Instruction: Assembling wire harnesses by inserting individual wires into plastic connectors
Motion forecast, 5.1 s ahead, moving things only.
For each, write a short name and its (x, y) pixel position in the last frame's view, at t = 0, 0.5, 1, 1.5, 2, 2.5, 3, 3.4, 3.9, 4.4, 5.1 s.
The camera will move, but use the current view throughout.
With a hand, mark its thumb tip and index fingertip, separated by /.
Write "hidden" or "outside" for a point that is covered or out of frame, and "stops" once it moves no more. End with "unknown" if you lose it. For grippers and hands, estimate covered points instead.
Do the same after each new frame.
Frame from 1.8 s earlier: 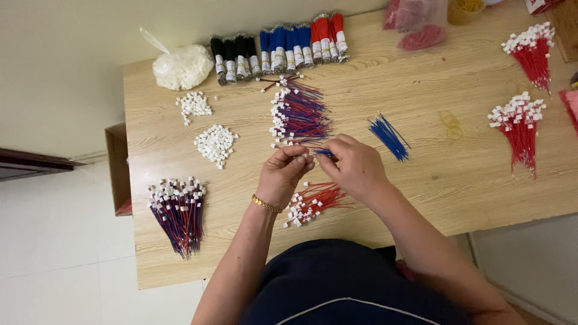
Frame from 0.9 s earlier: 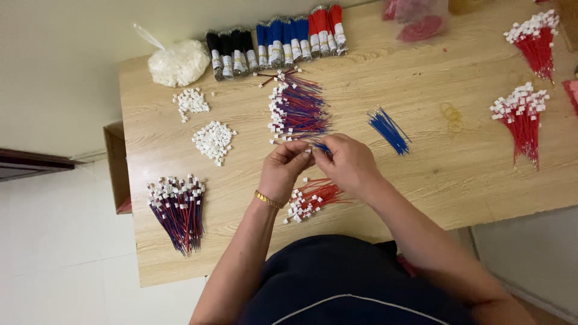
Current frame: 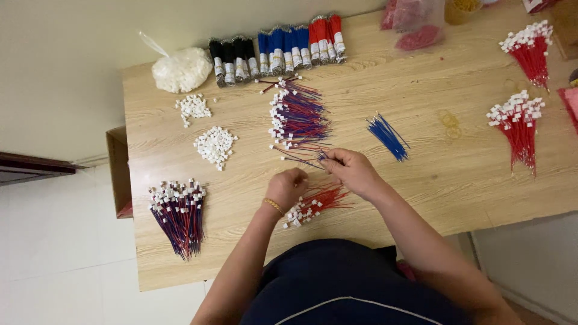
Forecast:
small bunch of blue wires: (323, 157) (320, 160) (329, 156) (325, 155) (321, 140) (329, 148) (320, 158) (324, 155) (329, 152) (326, 150) (326, 149)
red wire with white connector: (303, 185) (312, 162) (309, 157) (311, 158) (307, 159) (303, 163) hidden hidden hidden hidden hidden
red wire with white connector: hidden hidden hidden hidden hidden (300, 185) (307, 162) (311, 159) stops
left hand: (307, 184)/(306, 178) (313, 163)/(312, 158) (304, 158)/(307, 152) (305, 160)/(308, 154) (303, 157)/(305, 151) (298, 188)/(297, 183) (304, 165)/(306, 159) (309, 161)/(310, 157) (303, 155)/(311, 150) stops
right hand: (325, 161)/(323, 162) (322, 163)/(321, 164) (318, 159)/(321, 155) (317, 160)/(325, 159) (321, 150)/(324, 155) (328, 150)/(328, 152) (320, 160)/(319, 159) (317, 159)/(317, 160) (317, 160)/(321, 158) stops

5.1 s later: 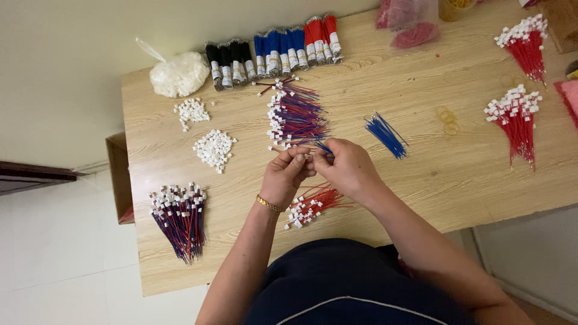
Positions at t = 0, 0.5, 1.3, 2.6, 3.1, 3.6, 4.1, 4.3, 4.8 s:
small bunch of blue wires: (324, 149) (322, 149) (317, 150) (318, 154) (321, 151) (327, 156) (325, 156) (323, 156) (337, 134)
red wire with white connector: hidden hidden hidden (290, 191) (301, 164) (304, 159) (306, 159) (309, 159) (298, 164)
left hand: (302, 157)/(309, 151) (303, 157)/(308, 151) (302, 158)/(307, 152) (286, 194)/(285, 190) (300, 168)/(301, 159) (300, 158)/(305, 150) (302, 161)/(305, 152) (305, 161)/(308, 154) (293, 173)/(291, 157)
right hand: (318, 158)/(322, 157) (315, 157)/(321, 157) (312, 159)/(319, 160) (318, 160)/(316, 162) (318, 159)/(317, 159) (318, 160)/(320, 159) (314, 161)/(318, 157) (313, 161)/(318, 155) (332, 138)/(333, 138)

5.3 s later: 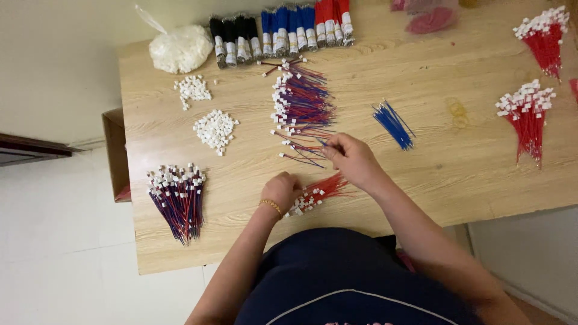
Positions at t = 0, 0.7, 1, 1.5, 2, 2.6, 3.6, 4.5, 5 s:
red wire with white connector: (303, 190) (306, 149) (309, 147) (300, 140) (303, 142) (307, 142) (311, 144) (303, 150) hidden
red wire with white connector: hidden hidden hidden hidden hidden hidden hidden (293, 193) (299, 157)
left hand: (302, 193)/(297, 189) (304, 154)/(305, 145) (308, 149)/(308, 144) (304, 143)/(297, 130) (304, 148)/(296, 134) (304, 148)/(302, 139) (304, 147)/(305, 141) (293, 197)/(292, 190) (295, 162)/(296, 156)
right hand: (326, 151)/(327, 149) (321, 155)/(320, 150) (321, 149)/(320, 143) (317, 141)/(319, 136) (316, 144)/(322, 143) (318, 146)/(324, 144) (317, 144)/(323, 143) (328, 142)/(328, 144) (321, 154)/(320, 151)

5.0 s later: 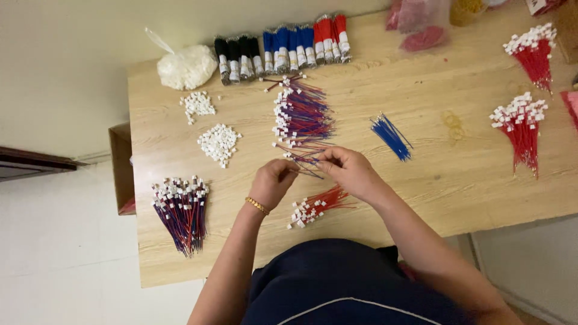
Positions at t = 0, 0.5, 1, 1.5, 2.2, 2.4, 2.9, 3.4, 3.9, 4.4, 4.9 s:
small bunch of blue wires: (318, 161) (321, 155) (330, 154) (327, 157) (325, 157) (324, 156) hidden hidden hidden hidden hidden
red wire with white connector: (300, 169) (311, 158) (303, 154) (305, 156) (308, 155) (309, 155) (306, 158) hidden hidden hidden hidden
red wire with white connector: hidden hidden hidden hidden hidden hidden hidden (307, 200) (307, 161) stops
left hand: (297, 174)/(297, 168) (310, 160)/(310, 157) (302, 158)/(302, 146) (300, 160)/(301, 151) (301, 159)/(303, 151) (303, 160)/(304, 152) (298, 161)/(297, 151) (309, 200)/(306, 196) (302, 162)/(306, 155) (299, 157)/(305, 150) (301, 157)/(307, 151)
right hand: (321, 166)/(320, 162) (318, 165)/(318, 159) (317, 157)/(319, 154) (315, 160)/(319, 158) (313, 158)/(319, 159) (312, 160)/(316, 158) (330, 144)/(329, 141) (325, 159)/(325, 156) (320, 158)/(321, 156) stops

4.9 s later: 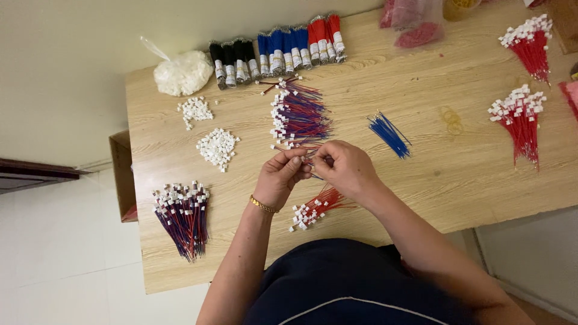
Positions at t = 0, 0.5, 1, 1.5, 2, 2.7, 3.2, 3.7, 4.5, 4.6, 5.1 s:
thick bunch of blue wires: (389, 135) (389, 135) (385, 125) (388, 122) (409, 109) (378, 138) (354, 161) (313, 168) (337, 147) (347, 160) (344, 163)
red wire with white connector: (304, 159) (309, 157) (300, 146) hidden hidden hidden hidden hidden hidden hidden hidden
loose pile of red wires with white connectors: (316, 209) (316, 209) (316, 209) (316, 209) (316, 209) (316, 209) (316, 209) (318, 201) (325, 194) stops
left hand: (299, 159)/(305, 152) (303, 158)/(306, 152) (293, 157)/(291, 144) (285, 178)/(284, 169) (293, 176)/(292, 166) (327, 158)/(335, 143) (289, 212)/(286, 201) (311, 214)/(299, 192) (322, 195)/(319, 190) (326, 196)/(321, 189) (314, 191)/(315, 188)
right hand: (314, 160)/(318, 160) (312, 160)/(315, 158) (379, 132)/(394, 124) (388, 127)/(393, 127) (409, 118)/(407, 116) (323, 175)/(322, 175) (356, 166)/(355, 168) (313, 176)/(315, 172) (333, 154)/(338, 153) (341, 168)/(346, 166) (337, 168)/(340, 171)

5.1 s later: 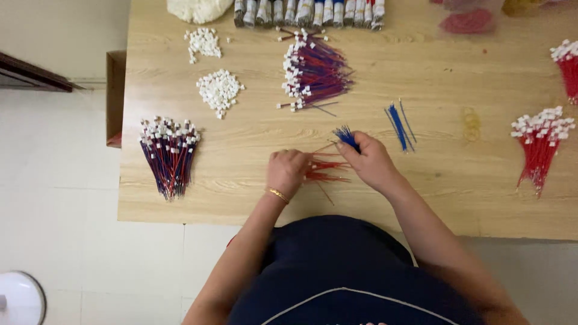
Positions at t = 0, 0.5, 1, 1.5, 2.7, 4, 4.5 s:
thick bunch of blue wires: (349, 139) (352, 151) (349, 149) (334, 136) (312, 132) stops
red wire with white connector: hidden hidden (290, 154) (289, 154) (296, 139) stops
loose pile of red wires with white connectors: (317, 168) (303, 168) stops
left hand: (308, 163)/(311, 159) (290, 157)/(295, 152) (286, 157)/(293, 149) (285, 158)/(289, 150) (293, 143)/(293, 134) (291, 141)/(291, 135) (288, 141)/(288, 133)
right hand: (340, 144)/(341, 148) (344, 157)/(345, 161) (339, 155)/(341, 157) (322, 145)/(323, 145) (306, 139)/(306, 134) (303, 141)/(309, 141) (305, 140)/(312, 142)

